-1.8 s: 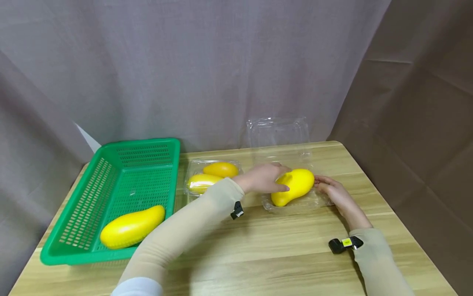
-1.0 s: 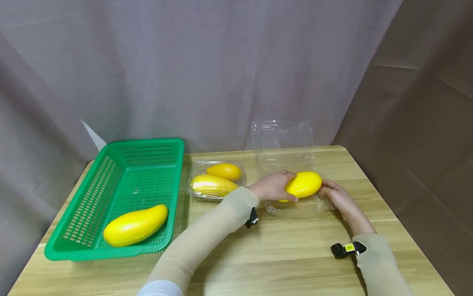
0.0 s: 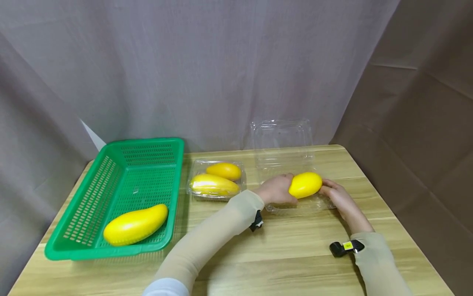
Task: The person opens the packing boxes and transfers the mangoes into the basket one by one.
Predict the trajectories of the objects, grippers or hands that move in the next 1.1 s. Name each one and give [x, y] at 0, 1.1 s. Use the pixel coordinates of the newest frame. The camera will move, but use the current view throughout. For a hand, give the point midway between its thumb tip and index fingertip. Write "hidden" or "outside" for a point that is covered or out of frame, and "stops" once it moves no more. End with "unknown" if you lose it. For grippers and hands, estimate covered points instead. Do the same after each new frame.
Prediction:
yellow mango: [302, 187] [292, 171]
left hand: [303, 188] [295, 177]

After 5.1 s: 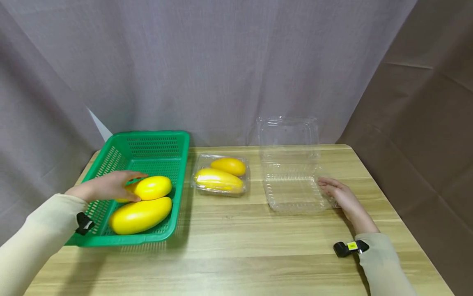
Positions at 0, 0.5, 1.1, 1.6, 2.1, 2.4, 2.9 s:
left hand: [155, 187] [156, 188] [159, 187] [157, 182] [151, 168] [153, 161] [165, 155]
right hand: [327, 180] [327, 180] [327, 181] [327, 180] [326, 180] [326, 177] [331, 169]

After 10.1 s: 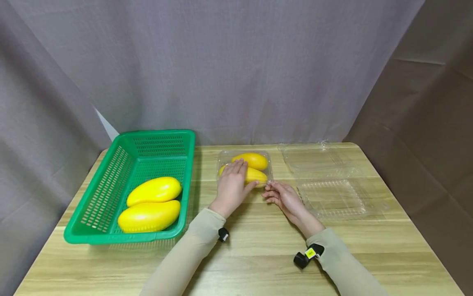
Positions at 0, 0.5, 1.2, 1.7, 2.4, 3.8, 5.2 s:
left hand: [259, 172] [260, 172] [258, 172] [245, 171] [241, 174] [237, 173] [236, 176]
right hand: [276, 183] [276, 184] [277, 185] [282, 183] [286, 178] [256, 172] [265, 132]

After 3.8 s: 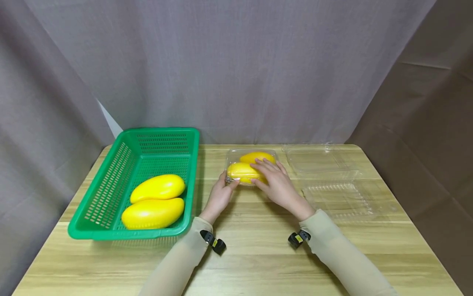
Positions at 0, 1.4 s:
right hand: [259, 172] [269, 132]

